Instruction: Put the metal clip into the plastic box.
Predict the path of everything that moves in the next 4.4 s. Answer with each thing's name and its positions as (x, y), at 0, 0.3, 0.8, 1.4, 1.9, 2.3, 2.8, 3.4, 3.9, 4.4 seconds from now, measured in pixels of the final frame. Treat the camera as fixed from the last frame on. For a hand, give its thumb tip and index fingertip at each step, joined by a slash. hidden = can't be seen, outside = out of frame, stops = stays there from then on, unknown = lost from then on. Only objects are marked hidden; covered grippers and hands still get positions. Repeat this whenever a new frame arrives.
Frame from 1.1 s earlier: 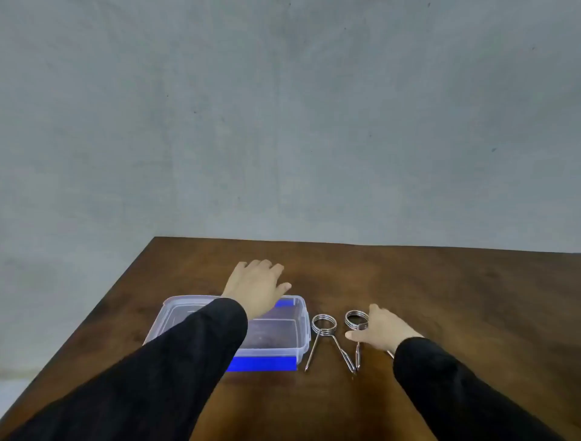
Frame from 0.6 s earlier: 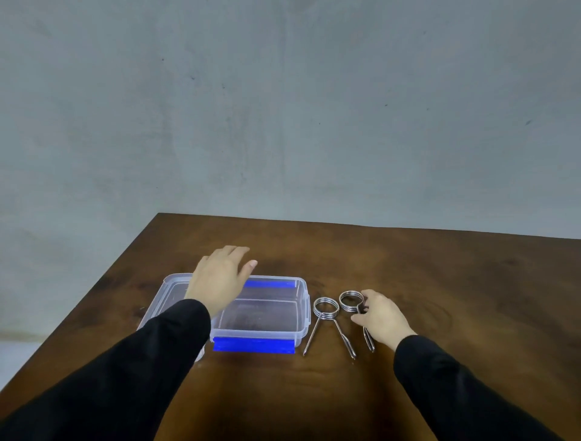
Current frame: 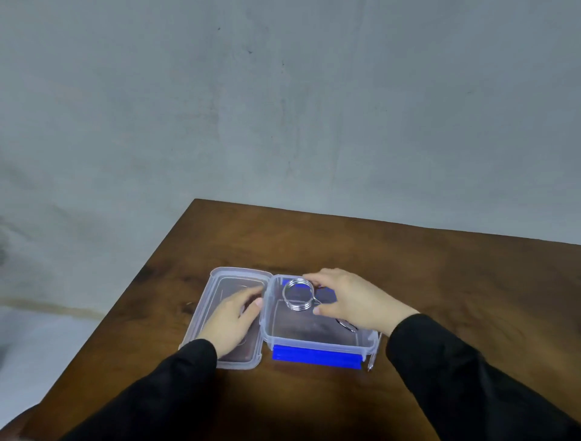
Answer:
metal spring clip: (315, 302) (298, 321) stops
metal spring clip: (372, 358) (372, 358) (372, 358) (372, 358) (410, 321) (409, 298) (299, 314) (296, 322) stops
right hand: (313, 308)/(301, 278) (300, 326)/(286, 299) (317, 289)/(312, 276) (369, 345)/(406, 313) (403, 342)/(417, 309) (407, 318)/(418, 284) (316, 323)/(294, 290) (298, 327)/(286, 299) (290, 328)/(286, 302) (289, 328)/(285, 298)

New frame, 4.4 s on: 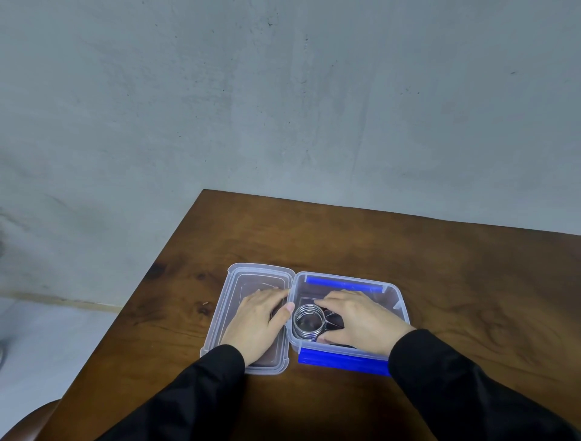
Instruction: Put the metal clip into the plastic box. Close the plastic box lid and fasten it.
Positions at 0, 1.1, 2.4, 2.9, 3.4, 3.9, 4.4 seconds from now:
clear plastic box lid: (251, 316) (242, 268) (346, 314) stops
left hand: (288, 301)/(290, 289) (243, 304)/(241, 310) (310, 283)/(288, 266) (321, 272)/(318, 273) (315, 274)/(313, 263) (313, 371)/(311, 328) (313, 345)/(308, 330)
right hand: (317, 332)/(310, 298) (393, 299)/(391, 286) (395, 301)/(407, 287) (380, 277)/(376, 282) (389, 302)/(382, 286) (379, 381)/(380, 338) (393, 350)/(380, 344)

